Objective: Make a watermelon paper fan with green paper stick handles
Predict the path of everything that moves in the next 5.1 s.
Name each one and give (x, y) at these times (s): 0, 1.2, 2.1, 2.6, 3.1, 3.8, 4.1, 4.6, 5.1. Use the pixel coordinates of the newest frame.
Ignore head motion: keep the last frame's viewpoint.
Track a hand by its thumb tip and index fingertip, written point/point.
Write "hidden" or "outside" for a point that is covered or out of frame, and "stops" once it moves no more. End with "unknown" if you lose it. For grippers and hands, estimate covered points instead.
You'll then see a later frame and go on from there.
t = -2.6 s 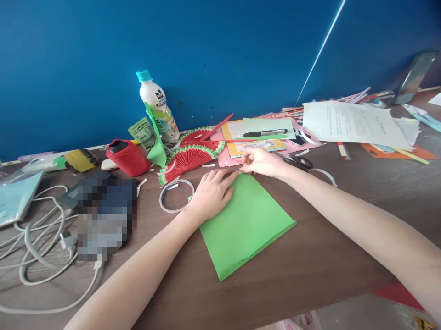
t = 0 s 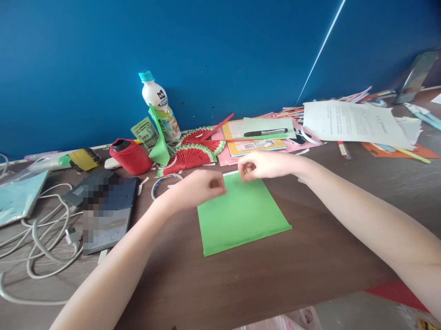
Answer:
green paper sheet: (241, 211) (226, 195) stops
left hand: (225, 192)/(220, 196) (218, 224)/(213, 234) (207, 221)/(203, 227) (209, 226)/(203, 229) (208, 227)/(204, 230) (198, 231)/(192, 225) (194, 230)/(194, 228) (220, 229)/(227, 235) (221, 229)/(222, 235)
right hand: (243, 181)/(245, 181) (260, 224)/(256, 222) (261, 214)/(267, 214) (263, 213)/(267, 213) (261, 215)/(266, 212) (259, 218)/(265, 204) (265, 216)/(266, 203) (255, 221)/(261, 211) (245, 225)/(259, 210)

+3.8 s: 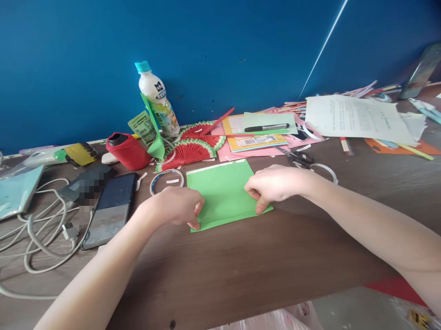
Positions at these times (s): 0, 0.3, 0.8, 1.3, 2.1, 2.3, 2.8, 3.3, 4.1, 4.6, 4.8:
left hand: (197, 226)/(190, 221) (192, 226)/(193, 224) (219, 225)/(226, 230) (220, 225)/(221, 231) (215, 220)/(214, 219) (218, 219)/(217, 222) (215, 221)/(214, 224) (216, 219)/(220, 218) (213, 220)/(219, 218) (212, 207)/(215, 214) (210, 206)/(212, 214)
right hand: (258, 214)/(265, 200) (265, 212)/(266, 199) (254, 217)/(261, 207) (244, 221)/(259, 206) (266, 210)/(262, 205) (260, 215)/(257, 208) (272, 207)/(275, 190) (256, 219)/(253, 209) (262, 207)/(253, 213) (261, 203)/(258, 208) (257, 201)/(257, 204)

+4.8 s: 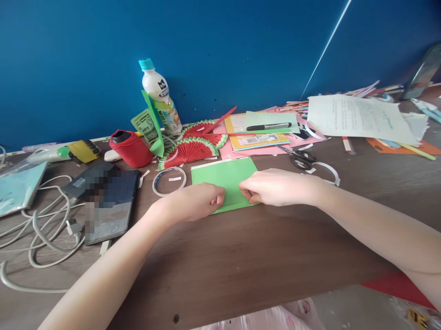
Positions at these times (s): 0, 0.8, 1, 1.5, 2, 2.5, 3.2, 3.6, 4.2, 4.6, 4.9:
left hand: (212, 203)/(215, 211) (210, 210)/(215, 215) (211, 209)/(222, 215) (213, 211)/(221, 214) (210, 209)/(216, 214) (213, 202)/(213, 208) (209, 202)/(212, 206) (209, 203)/(211, 207) (203, 207)/(212, 205) (194, 210)/(197, 210) (191, 199)/(198, 209)
right hand: (259, 198)/(259, 202) (254, 204)/(259, 194) (256, 203)/(257, 199) (264, 204)/(260, 202) (268, 203)/(263, 205) (266, 197)/(264, 201) (255, 197)/(262, 197) (254, 197)/(262, 196) (251, 198)/(260, 188) (251, 199)/(260, 188) (251, 200)/(255, 194)

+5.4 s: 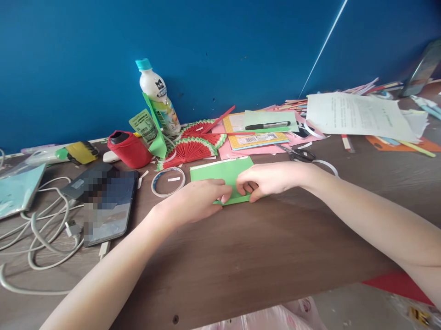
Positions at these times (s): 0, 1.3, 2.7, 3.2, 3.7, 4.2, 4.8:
left hand: (219, 206)/(222, 205) (214, 204)/(224, 205) (215, 196)/(214, 196) (222, 199)/(226, 199) (231, 194)/(230, 197) (222, 191)/(228, 196) (223, 193)/(226, 189)
right hand: (252, 201)/(248, 196) (263, 193)/(259, 200) (253, 193)/(251, 187) (250, 192)/(252, 186) (238, 194)/(241, 192) (237, 186)/(242, 193) (236, 192)/(240, 195)

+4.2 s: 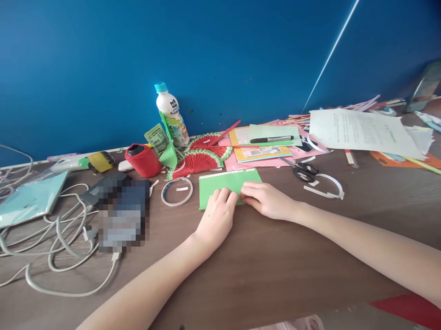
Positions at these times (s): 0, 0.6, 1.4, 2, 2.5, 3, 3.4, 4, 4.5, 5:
left hand: (229, 202)/(234, 207) (230, 203)/(232, 200) (227, 196)/(230, 200) (226, 195)/(228, 199) (227, 196)/(229, 199) (227, 196)/(229, 199) (227, 195)/(229, 199) (228, 196)/(230, 201) (231, 198)/(231, 202) (229, 194)/(229, 198)
right hand: (243, 198)/(247, 205) (242, 204)/(246, 206) (241, 194)/(242, 199) (242, 191)/(250, 193) (248, 194)/(258, 194) (249, 195)/(265, 192) (256, 193)/(270, 193) (255, 195)/(271, 187) (258, 193)/(257, 194) (251, 191)/(252, 190)

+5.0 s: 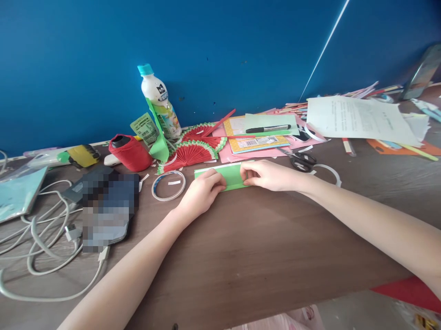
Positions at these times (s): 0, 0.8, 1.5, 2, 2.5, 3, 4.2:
left hand: (223, 186)/(223, 191) (219, 187)/(223, 189) (213, 193)/(213, 192) (210, 187)/(211, 190) (209, 189)/(229, 185) (222, 198)/(230, 190) (230, 204)/(224, 188)
right hand: (246, 183)/(247, 182) (257, 185)/(259, 181) (254, 186)/(251, 186) (255, 178)/(256, 184) (249, 179)/(253, 179) (277, 171)/(278, 173) (240, 191)/(227, 186)

